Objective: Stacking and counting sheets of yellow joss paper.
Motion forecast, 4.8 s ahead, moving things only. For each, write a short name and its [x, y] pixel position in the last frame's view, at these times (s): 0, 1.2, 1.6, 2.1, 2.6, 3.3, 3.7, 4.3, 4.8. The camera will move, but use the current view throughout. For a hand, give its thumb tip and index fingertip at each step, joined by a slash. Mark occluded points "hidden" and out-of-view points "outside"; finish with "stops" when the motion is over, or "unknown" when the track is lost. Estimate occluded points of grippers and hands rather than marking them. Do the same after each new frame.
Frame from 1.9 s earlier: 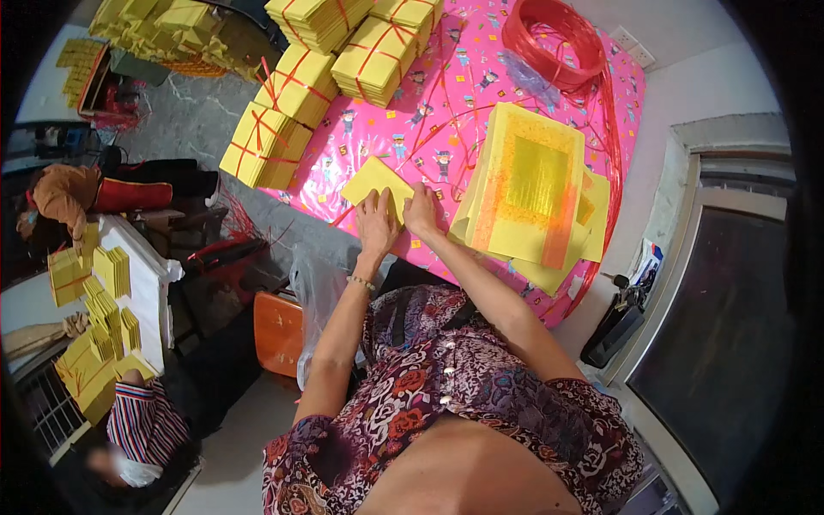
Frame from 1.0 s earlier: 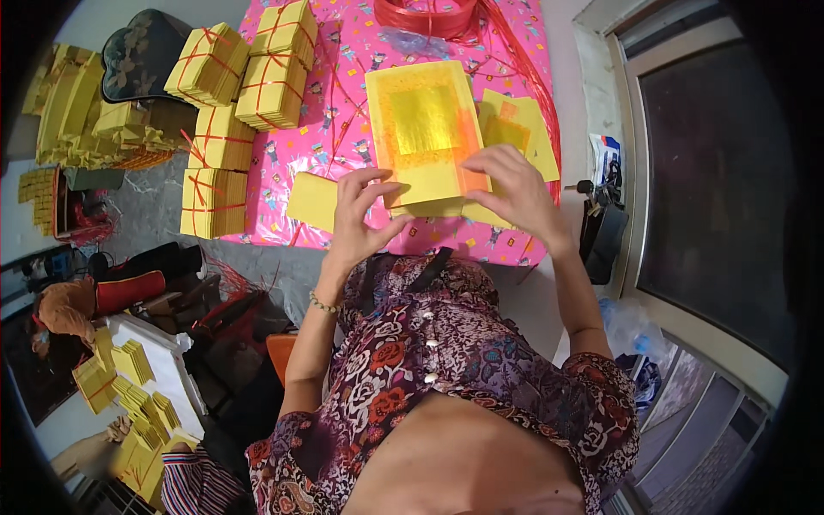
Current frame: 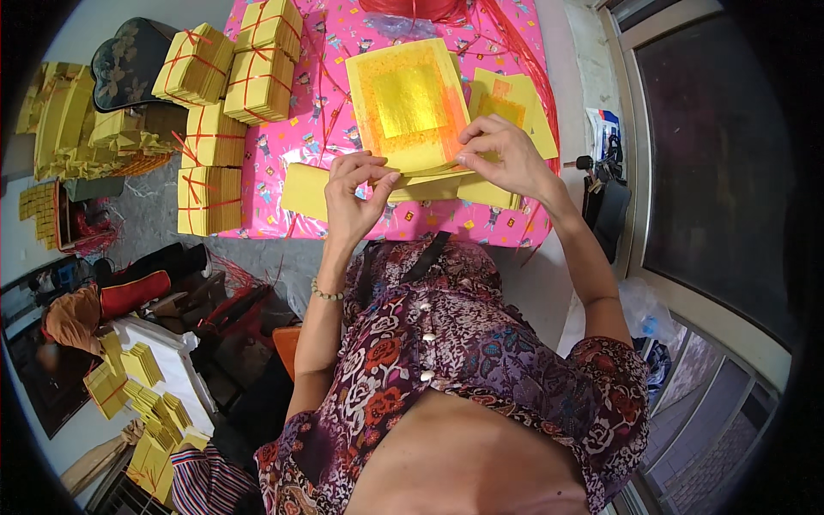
yellow joss paper sheets with gold foil: [408, 108] [418, 106] [421, 123] [437, 114] [439, 117] [452, 136] [452, 138] [426, 138] [419, 151]
left hand: [393, 178]/[388, 173] [393, 143]/[397, 129] [410, 132]/[372, 94] [410, 100]/[409, 80] [409, 102]/[410, 87] [432, 137]/[417, 102] [431, 137]/[416, 106] [411, 133]/[397, 107] [401, 142]/[384, 116]
right hand: [465, 159]/[465, 154] [432, 153]/[450, 63] [420, 153]/[425, 96] [443, 103]/[443, 81] [444, 105]/[447, 82] [445, 145]/[469, 94] [442, 146]/[471, 95] [431, 128]/[434, 103] [447, 107]/[440, 102]

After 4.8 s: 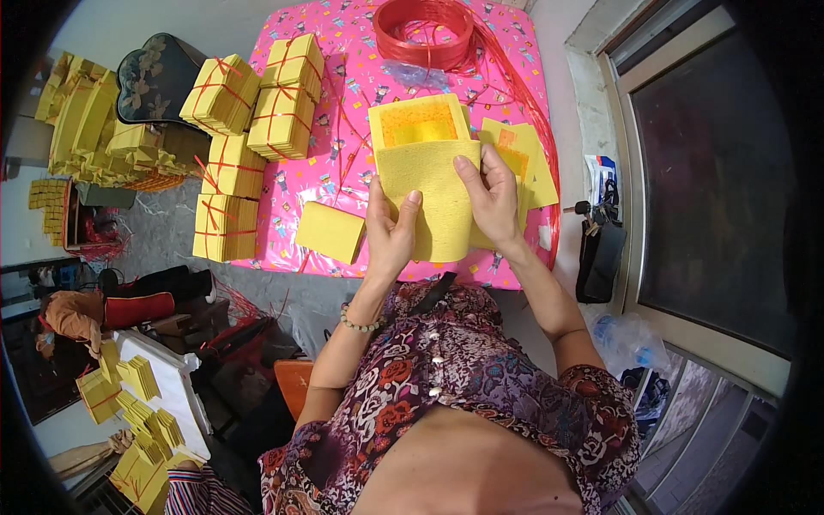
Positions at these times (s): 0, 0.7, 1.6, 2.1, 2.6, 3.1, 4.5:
yellow joss paper sheets with gold foil: [429, 197] [396, 215] [323, 233] [361, 276] [330, 236] [334, 232] [321, 232]
yellow joss paper sheets with gold foil: [420, 126] [420, 126] [420, 126] [420, 126] [397, 163] [399, 160] [408, 168]
left hand: [417, 190]/[402, 165] [384, 210]/[368, 187] [310, 238]/[294, 225] [351, 276]/[339, 257] [317, 241]/[314, 235] [323, 234]/[315, 230] [406, 232]/[386, 207]
right hand: [459, 159]/[453, 154] [420, 210]/[415, 210] [380, 251]/[382, 242] [375, 232]/[372, 231] [468, 184]/[465, 177] [469, 200]/[467, 187] [461, 211]/[464, 208]

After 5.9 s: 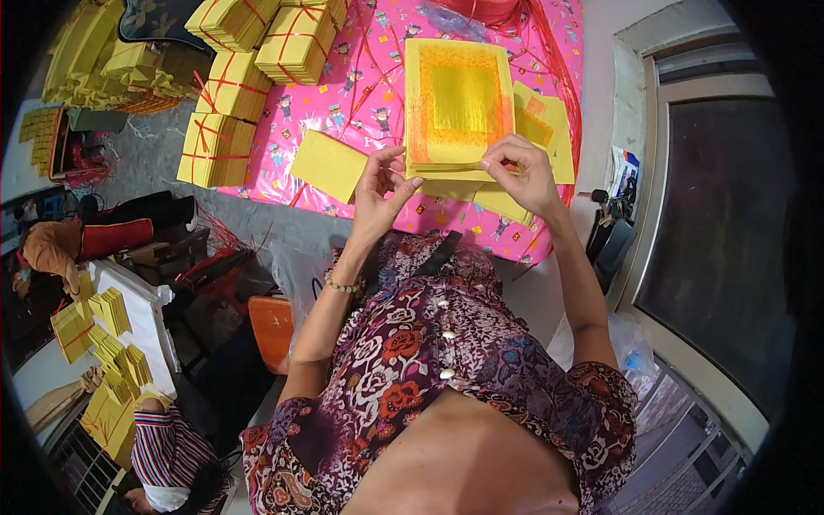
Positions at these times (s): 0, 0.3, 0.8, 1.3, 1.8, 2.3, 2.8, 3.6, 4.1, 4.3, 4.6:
left hand: [419, 181]/[403, 151] [420, 174]/[402, 149] [416, 181]/[400, 153] [416, 181]/[403, 159] [418, 182]/[405, 162] [414, 186]/[403, 164] [412, 177]/[401, 164] [416, 164]/[412, 146] [419, 160]/[415, 143] [428, 175]/[416, 143] [430, 172]/[416, 141]
right hand: [488, 164]/[490, 165] [485, 169]/[491, 166] [476, 175]/[486, 163] [476, 178]/[486, 163] [477, 177]/[487, 162] [479, 178]/[488, 162] [476, 181]/[487, 163] [483, 169]/[488, 166] stops

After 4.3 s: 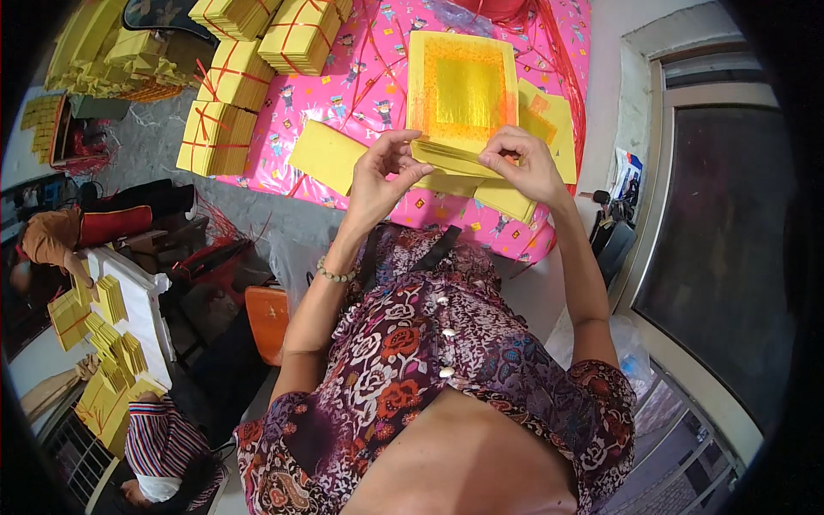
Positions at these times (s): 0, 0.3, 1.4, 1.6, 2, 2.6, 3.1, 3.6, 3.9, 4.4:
yellow joss paper sheets with gold foil: [463, 95] [464, 96] [464, 99] [463, 92] [463, 104] [477, 117] [478, 114] [476, 119] [476, 119] [487, 129]
left hand: [429, 169]/[418, 136] [431, 166]/[418, 134] [440, 164]/[454, 140] [434, 159]/[457, 137] [413, 125]/[420, 102] [447, 122]/[443, 80] [453, 121]/[450, 96] unknown
right hand: [484, 159]/[490, 159] [483, 159]/[490, 159] [480, 165]/[489, 162] [488, 159]/[499, 137] [492, 140]/[545, 73] [459, 167]/[472, 97] [467, 138]/[489, 95] [487, 120]/[484, 94] [487, 118]/[484, 97] [481, 146]/[504, 98]

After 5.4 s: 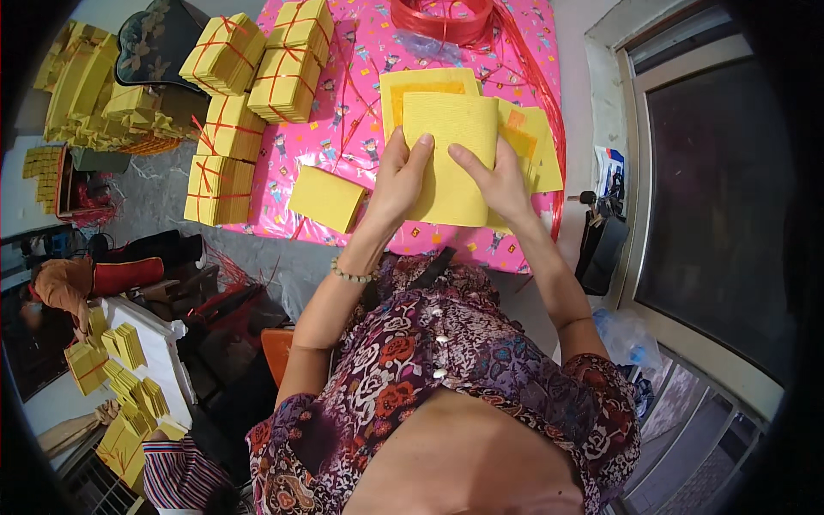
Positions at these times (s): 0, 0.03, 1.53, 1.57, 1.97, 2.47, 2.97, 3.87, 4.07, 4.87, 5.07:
yellow joss paper sheets with gold foil: [449, 158] [449, 159] [432, 185] [431, 185] [429, 190] [410, 189] [385, 191] [308, 227] [311, 208] [325, 200] [324, 197]
yellow joss paper sheets with gold foil: [420, 86] [420, 86] [420, 86] [420, 86] [420, 86] [420, 86] [420, 86] [420, 86] [420, 86] [430, 136] [433, 135]
left hand: [429, 137]/[431, 123] [429, 138]/[431, 125] [403, 168]/[399, 150] [402, 169]/[399, 152] [396, 174]/[394, 164] [378, 176]/[375, 166] [361, 181]/[358, 175] [298, 234]/[296, 226] [301, 216]/[298, 211] [306, 212]/[295, 220] [320, 199]/[307, 194]
right hand: [452, 153]/[455, 129] [452, 151]/[455, 128] [460, 138]/[459, 144] [464, 136]/[463, 144] [449, 156]/[446, 163] [428, 192]/[424, 189] [415, 211]/[412, 204] [386, 244]/[381, 236] [425, 221]/[418, 214] [473, 203]/[473, 185] [468, 195]/[474, 190]

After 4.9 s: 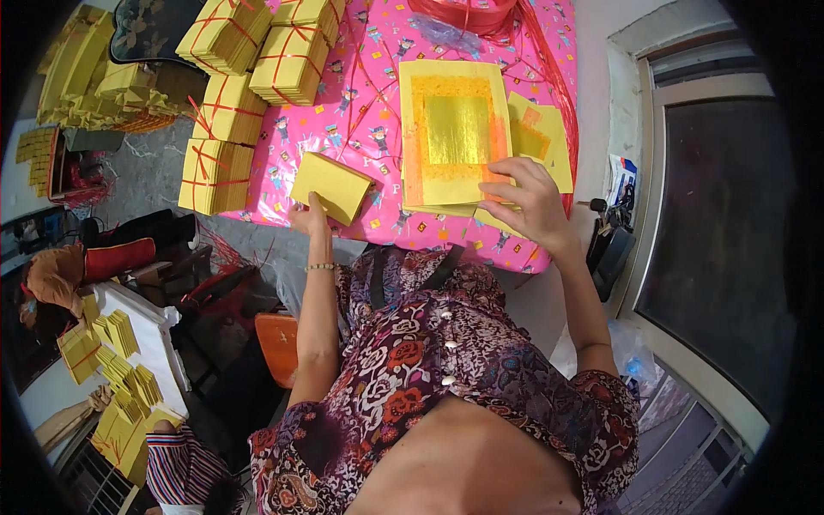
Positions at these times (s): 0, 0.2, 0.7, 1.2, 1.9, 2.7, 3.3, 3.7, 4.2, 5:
yellow joss paper sheets with gold foil: [455, 133] [462, 135] [469, 139] [473, 141] [474, 142] [477, 140] [490, 105] [504, 127] [484, 138] [500, 150]
left hand: [308, 195]/[295, 203] [325, 184]/[311, 179] [423, 198]/[408, 174] [427, 200]/[413, 180] [427, 200]/[415, 182] [434, 200]/[414, 176] [424, 163]/[439, 138] [433, 164]/[441, 150] [432, 147]/[417, 99] [461, 137]/[464, 113]
right hand: [490, 204]/[492, 186] [487, 196]/[492, 191] [487, 186]/[490, 185] [488, 183]/[490, 183] [486, 188]/[490, 186] [486, 194]/[492, 186] [507, 148]/[536, 110] [458, 196]/[483, 109] [457, 181]/[470, 130] [491, 154]/[482, 130]

